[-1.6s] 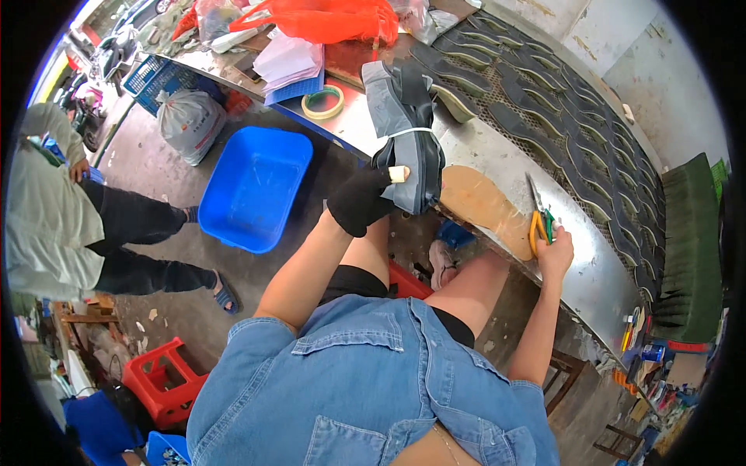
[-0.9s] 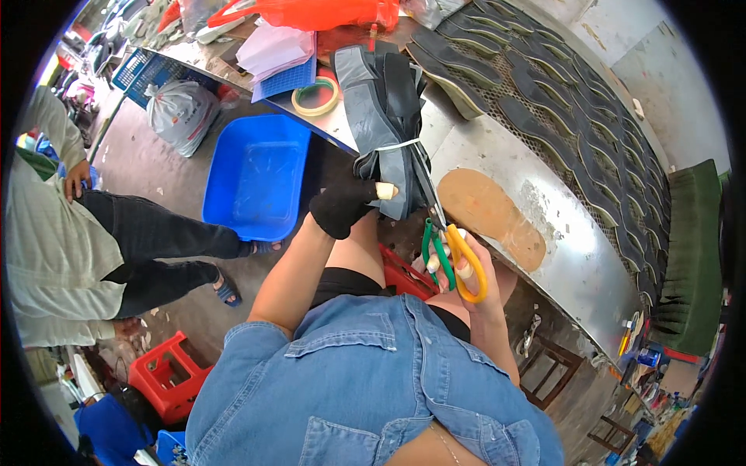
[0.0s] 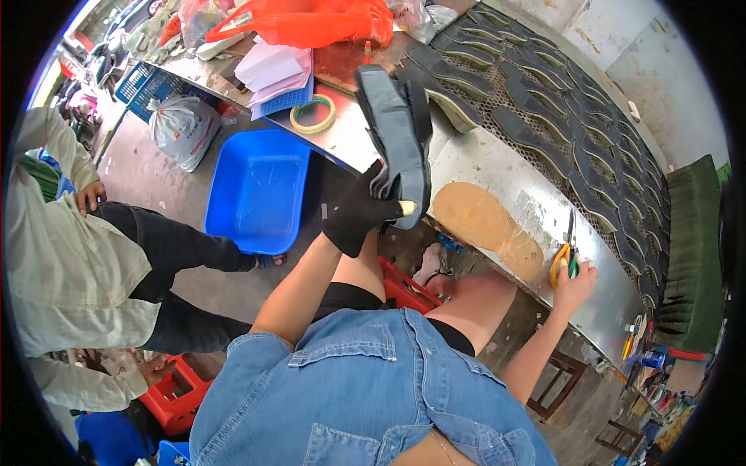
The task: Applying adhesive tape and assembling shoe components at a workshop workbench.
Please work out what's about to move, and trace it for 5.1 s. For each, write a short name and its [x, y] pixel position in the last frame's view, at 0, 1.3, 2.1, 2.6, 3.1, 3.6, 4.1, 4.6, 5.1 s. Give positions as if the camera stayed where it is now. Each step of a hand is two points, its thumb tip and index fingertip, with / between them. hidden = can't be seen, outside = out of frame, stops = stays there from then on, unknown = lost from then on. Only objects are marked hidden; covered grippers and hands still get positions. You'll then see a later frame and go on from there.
scissors with yellow and green handles: [569, 250] [561, 271] stops
bundle of grey and black straps: [399, 134] [465, 171] [448, 173] [560, 232] [587, 282] [584, 274] [580, 280] [587, 286] [592, 278]
small wooden-handled tool: hidden hidden hidden hidden hidden [635, 327] [603, 258] [619, 314] [607, 286]
left hand: [407, 207]/[401, 164] [443, 179]/[437, 159] [398, 134]/[420, 120] [521, 204]/[526, 202] [591, 236]/[593, 233] [580, 252]/[579, 238] [588, 253]/[578, 242] [577, 231]/[580, 228] [592, 210]/[595, 207]
right hand: [565, 259]/[579, 253] [486, 173]/[475, 157] [494, 176]/[489, 153] [596, 255]/[601, 233] [606, 344]/[616, 333] [629, 340]/[631, 340] [592, 266]/[601, 261] [608, 310]/[620, 311] [597, 288]/[605, 287]

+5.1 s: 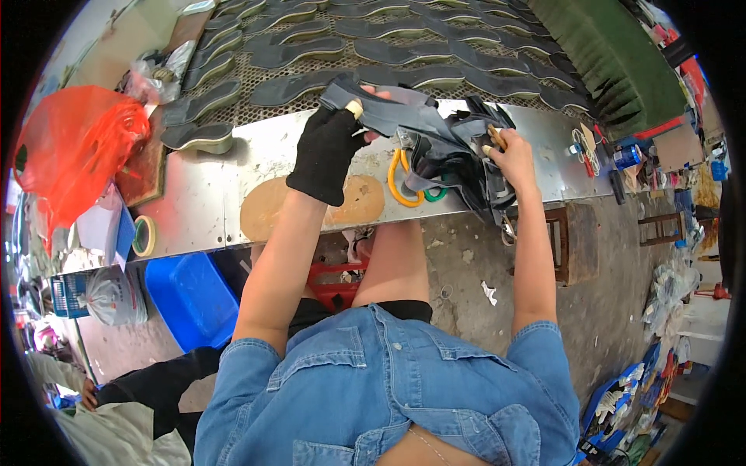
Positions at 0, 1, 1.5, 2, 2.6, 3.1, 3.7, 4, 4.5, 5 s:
bundle of grey and black straps: [455, 151] [465, 165] [474, 161] [478, 157] [456, 150] [460, 147] [457, 148] [467, 150] [465, 136] [463, 138]
small wooden-handled tool: [498, 137] [571, 124] [484, 143] [531, 132] [485, 135] [494, 133] [405, 130] [402, 122] [474, 161] [377, 124]
grey and black shoe strap: hidden hidden hidden hidden [375, 113] [304, 127] [305, 185] [259, 203] [298, 126] [323, 140]
left hand: [356, 103]/[368, 94] [361, 134]/[366, 111] [444, 156]/[443, 145] [434, 152]/[438, 132] [355, 132]/[358, 117] [263, 128]/[255, 117] [279, 193]/[278, 169] [337, 172]/[335, 162] [275, 81]/[317, 73] [335, 129]/[349, 116]
right hand: [487, 148]/[496, 140] [546, 126]/[543, 112] [474, 151]/[484, 148] [530, 139]/[536, 133] [478, 142]/[487, 140] [487, 138]/[497, 139] [397, 147]/[397, 126] [399, 140]/[405, 127] [467, 173]/[477, 168] [360, 138]/[370, 132]

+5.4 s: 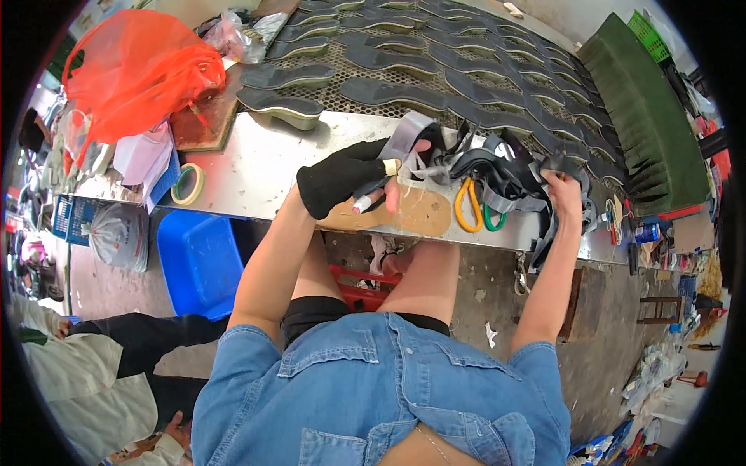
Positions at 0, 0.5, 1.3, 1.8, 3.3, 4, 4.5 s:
bundle of grey and black straps: [519, 184] [541, 196] stops
small wooden-handled tool: [557, 174] [480, 171] [463, 174] [471, 182] [492, 181] [580, 268] [594, 306]
grey and black shoe strap: [406, 137] [429, 156] [406, 161] [401, 168] [408, 181] [362, 138] [358, 168]
left hand: [397, 166]/[418, 151] [427, 189]/[439, 151] [421, 183]/[434, 153] [412, 179]/[418, 163] [396, 147]/[409, 134] [291, 124]/[301, 99] [318, 76]/[343, 52]
right hand: [543, 173]/[547, 175] [464, 171]/[468, 159] [434, 169]/[448, 171] [434, 165]/[442, 164] [455, 157]/[460, 147] [594, 266]/[594, 249] [584, 300]/[597, 299]

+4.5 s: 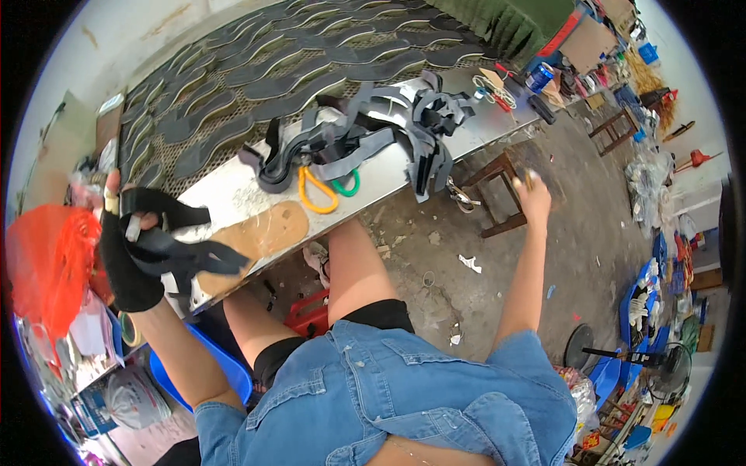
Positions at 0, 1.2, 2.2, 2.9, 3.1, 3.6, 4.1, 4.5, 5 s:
bundle of grey and black straps: [390, 128] [361, 122] [331, 134] [331, 134] [331, 134] [377, 123] [430, 113] [391, 122] [391, 122]
grey and black shoe strap: [181, 242] [314, 97] hidden hidden hidden hidden hidden hidden hidden
left hand: [108, 210]/[117, 174] [276, 86]/[276, 81] [370, 182]/[364, 153] [314, 233]/[307, 220] [267, 230]/[262, 223] [261, 214]/[260, 200] [314, 207]/[311, 186] [212, 237]/[202, 225] [162, 221]/[155, 194]
right hand: [514, 181]/[528, 171] [401, 124]/[395, 99] [422, 140]/[308, 94] [316, 215]/[281, 178] [290, 184]/[285, 162] [337, 121]/[345, 113] [456, 91]/[468, 103] [485, 90]/[494, 87] [256, 148]/[252, 139]

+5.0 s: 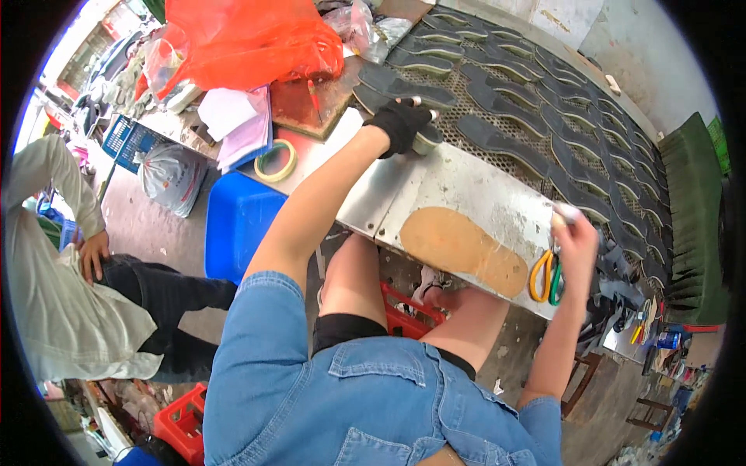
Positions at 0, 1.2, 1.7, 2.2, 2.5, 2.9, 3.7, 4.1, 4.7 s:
black shoe sole with cream underside: [399, 120] [380, 112] [386, 153] [407, 203] [414, 220] [414, 208] [441, 166] [452, 203] [428, 225]
black shoe sole with cream underside: [408, 87] [440, 95] [455, 81] [490, 88] [508, 83] [513, 90] [522, 134] [535, 199] [517, 256]
left hand: [416, 142]/[435, 120] [385, 172]/[398, 129] [362, 81]/[375, 72] [426, 116]/[437, 98] [439, 138]/[451, 100] [437, 136]/[452, 109] [420, 186]/[450, 126] [424, 212]/[452, 178] [407, 241]/[433, 173]
right hand: [559, 218]/[560, 207] [459, 114]/[463, 78] [470, 147]/[499, 95] [457, 156]/[484, 118] [454, 169]/[476, 128] [452, 176]/[472, 133] [491, 193]/[503, 129] [521, 216]/[525, 164] [504, 266]/[512, 245]

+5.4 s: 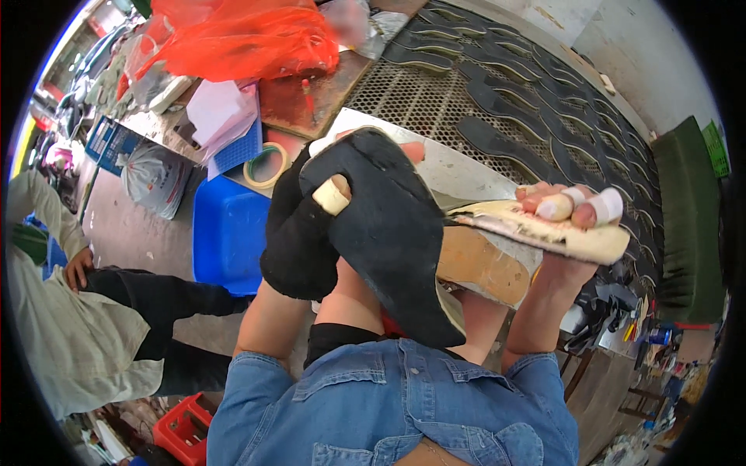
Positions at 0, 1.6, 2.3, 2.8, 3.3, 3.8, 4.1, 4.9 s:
bundle of grey and black straps: [606, 301] [606, 301] [606, 301] [606, 301] [606, 301] [589, 279] [601, 294] [601, 294]
black shoe sole with cream underside: [385, 233] [395, 114] stops
black shoe sole with cream underside: [536, 230] [443, 192] [505, 269] stops
black shoe strap: hidden hidden hidden hidden [645, 270] [655, 252] [621, 296] [440, 323]
left hand: [316, 171]/[346, 131] [305, 168]/[312, 149] [420, 189]/[452, 173] [485, 264]/[493, 256] [629, 287]/[627, 279] [680, 218]/[676, 226] [659, 238]/[655, 250] [395, 348]/[396, 354]
right hand: [589, 224]/[588, 209] [466, 237]/[473, 202] [435, 336]/[449, 326] [590, 267]/[597, 259] [651, 279]/[661, 268] [600, 292]/[605, 287] [636, 294]/[630, 268] [510, 311]/[510, 297]

